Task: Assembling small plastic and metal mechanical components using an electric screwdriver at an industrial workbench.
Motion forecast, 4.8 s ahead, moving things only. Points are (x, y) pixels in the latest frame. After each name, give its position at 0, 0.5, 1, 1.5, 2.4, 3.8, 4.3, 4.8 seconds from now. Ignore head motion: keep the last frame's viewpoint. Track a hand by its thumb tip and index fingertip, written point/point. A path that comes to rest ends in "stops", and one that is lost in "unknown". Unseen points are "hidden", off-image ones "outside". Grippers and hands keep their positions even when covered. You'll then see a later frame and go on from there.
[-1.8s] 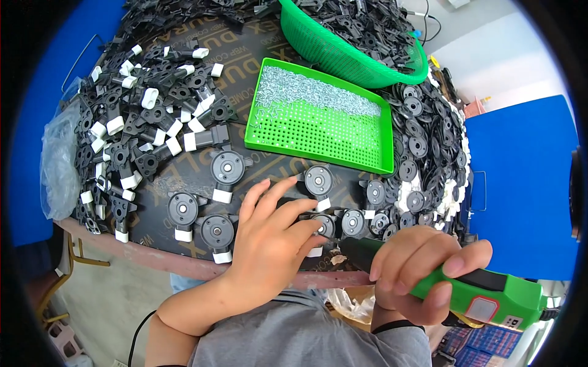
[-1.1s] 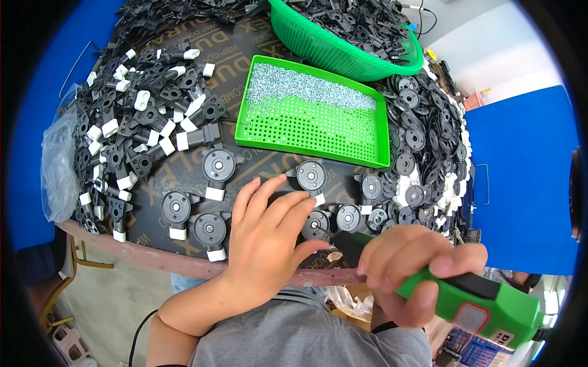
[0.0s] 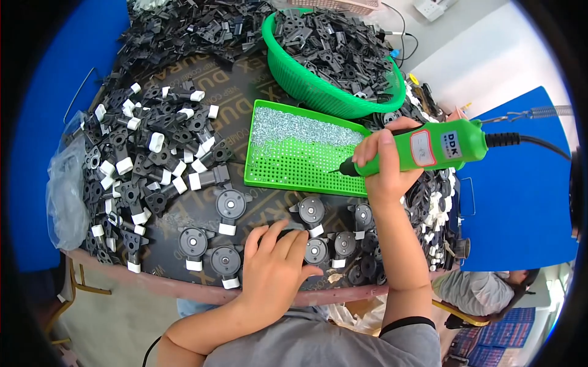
green electric screwdriver: (418, 150) (415, 147) (435, 167) (428, 290) (447, 257) (454, 228) (461, 234) (415, 153)
black disc assembly with white cap: hidden hidden hidden (248, 277) (248, 277) (265, 256) (267, 258) (296, 254)
left hand: (318, 270)/(305, 237) (311, 268)/(304, 236) (308, 268)/(302, 237) (313, 264)/(313, 235) (324, 271)/(315, 235) (270, 267)/(258, 243) (280, 273)/(264, 245) (302, 270)/(289, 242)
right hand: (382, 130)/(391, 122) (380, 128)/(386, 121) (410, 149)/(420, 136) (375, 286)/(395, 264) (409, 267)/(418, 230) (427, 212)/(440, 196) (444, 219)/(453, 200) (376, 134)/(389, 123)

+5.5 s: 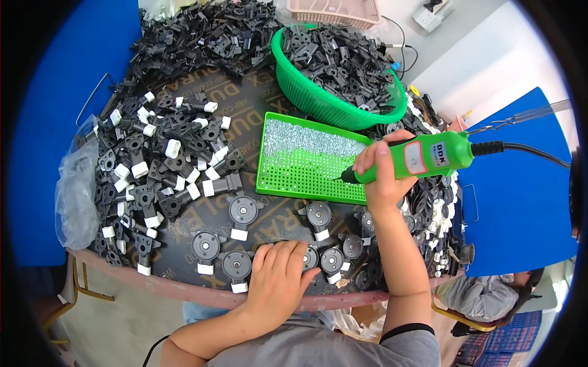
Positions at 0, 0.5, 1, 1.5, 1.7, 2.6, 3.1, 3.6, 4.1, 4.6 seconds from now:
green electric screwdriver: (412, 158) (426, 285) (412, 261) (415, 147) (410, 146) (401, 289) (398, 283) (413, 152) (405, 147) (444, 180)
right hand: (377, 143)/(388, 132) (361, 279)/(394, 247) (343, 263)/(366, 235) (387, 130)/(397, 121) (381, 129)/(389, 119) (359, 292)/(385, 257) (329, 297)/(355, 258) (385, 133)/(399, 122) (377, 129)/(388, 119) (424, 158)/(437, 138)

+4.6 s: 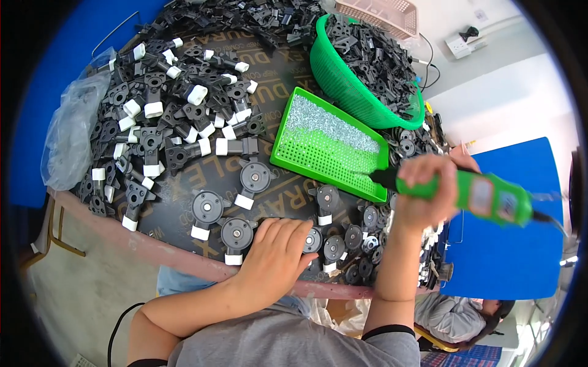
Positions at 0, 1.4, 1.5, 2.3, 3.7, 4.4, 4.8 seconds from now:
green electric screwdriver: (459, 190) (446, 179) (444, 175) (441, 168) (425, 145) (458, 225) (394, 295)
black disc assembly with white cap: (237, 233) (237, 235) (238, 235) (284, 239) stops
left hand: (310, 258)/(311, 222) (231, 254)/(234, 222) (234, 255)/(238, 223) (285, 265)/(285, 225) (289, 267)/(286, 223) (288, 262)/(282, 221) (283, 260)/(283, 221)
right hand: (447, 166)/(460, 152) (426, 149)/(441, 141) (422, 145)/(435, 139) (425, 143)/(438, 135) (399, 120)/(408, 113) (463, 203)/(470, 178) (341, 289)/(376, 260)

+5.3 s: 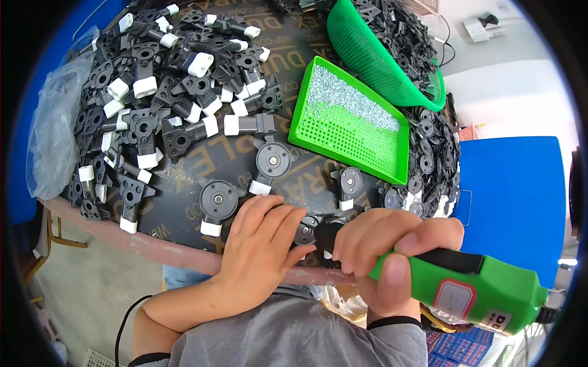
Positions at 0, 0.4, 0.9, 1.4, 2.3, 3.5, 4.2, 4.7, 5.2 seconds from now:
green electric screwdriver: (446, 282) (481, 185) (457, 140) (491, 224) (431, 314) (490, 187) (449, 124) (452, 130) (463, 193)
black disc assembly with white cap: (273, 160) (273, 160) (273, 160) (273, 160) (273, 160) hidden (283, 212) (284, 217) (281, 207)
left hand: (303, 249)/(301, 210) (305, 255)/(300, 214) (306, 254)/(299, 213) (311, 254)/(300, 207) (302, 251)/(306, 213) (275, 183)/(286, 143) (279, 231)/(285, 196) (287, 230)/(291, 197) (283, 215)/(284, 183)
right hand: (387, 297)/(413, 248) (471, 153)/(480, 143) (437, 110)/(445, 107) (504, 205)/(513, 181) (378, 319)/(421, 294) (465, 152)/(474, 142) (415, 94)/(422, 89) (427, 103)/(439, 97) (442, 170)/(456, 157)

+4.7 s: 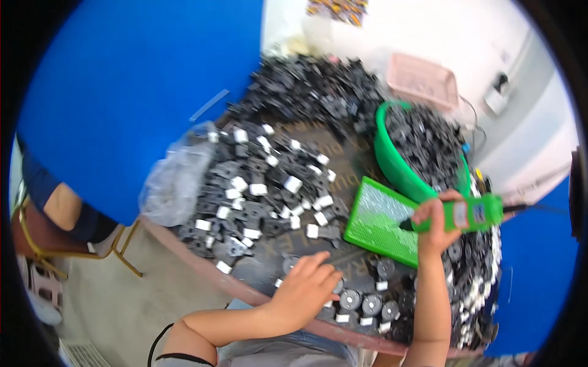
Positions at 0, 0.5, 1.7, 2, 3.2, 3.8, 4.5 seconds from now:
green electric screwdriver: (455, 215) (456, 259) (447, 249) (455, 275) (421, 292) (452, 264) (438, 212)
right hand: (434, 200)/(443, 193) (432, 245)/(444, 235) (425, 240)/(432, 235) (426, 258)/(438, 248) (383, 284)/(404, 266) (431, 239)/(444, 229) (416, 195)/(422, 188)

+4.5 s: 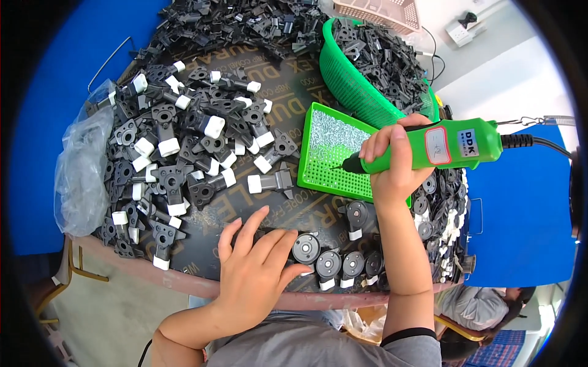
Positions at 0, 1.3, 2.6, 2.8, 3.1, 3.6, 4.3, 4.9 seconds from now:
green electric screwdriver: (427, 147) (425, 271) (444, 149) (474, 233) (436, 298) (415, 299) (429, 292) (425, 293)
left hand: (303, 270)/(290, 236) (305, 260)/(300, 232) (307, 259)/(298, 231) (309, 258)/(300, 227) (307, 256)/(302, 226) (307, 257)/(301, 228) (311, 266)/(313, 259) (303, 260)/(310, 259)
right hand: (395, 124)/(402, 115) (334, 266)/(365, 239) (425, 126)/(430, 117) (472, 212)/(478, 176) (402, 295)/(425, 256) (382, 312)/(406, 267) (439, 317)/(461, 281) (432, 326)/(456, 287)

